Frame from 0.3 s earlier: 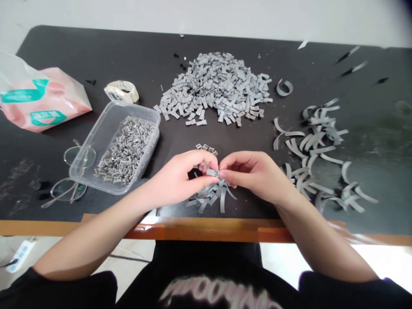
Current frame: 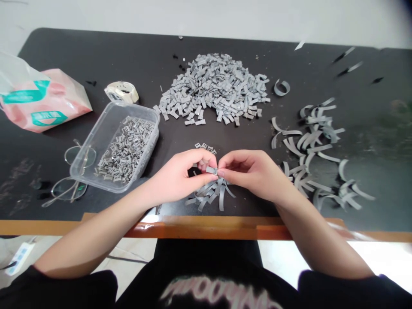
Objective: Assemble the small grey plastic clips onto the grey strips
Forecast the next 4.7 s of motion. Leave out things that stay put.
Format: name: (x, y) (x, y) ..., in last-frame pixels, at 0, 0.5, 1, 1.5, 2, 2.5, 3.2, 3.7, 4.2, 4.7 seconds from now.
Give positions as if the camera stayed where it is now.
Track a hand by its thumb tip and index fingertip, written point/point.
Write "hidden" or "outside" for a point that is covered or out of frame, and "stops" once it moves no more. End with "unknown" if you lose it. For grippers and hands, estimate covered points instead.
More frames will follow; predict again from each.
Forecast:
grey strip with small clip: (212, 171) (210, 169) (214, 169) (214, 164) (216, 166) (215, 163) (214, 162) (217, 162) (213, 159) (212, 163)
left hand: (215, 175)/(214, 172) (216, 173)/(216, 171) (216, 174)/(217, 170) (214, 167)/(213, 162) (216, 171)/(215, 170) (214, 166)/(217, 156) (214, 166)/(216, 156) (212, 163)/(214, 154) (207, 159)/(208, 167) (211, 165)/(211, 170)
right hand: (214, 176)/(216, 176) (211, 169)/(218, 161) (211, 175)/(213, 177) (224, 169)/(221, 165) (215, 175)/(220, 167) (214, 170)/(217, 159) (214, 163)/(218, 162) (219, 159)/(222, 154) (215, 162)/(212, 158) (213, 162)/(213, 164)

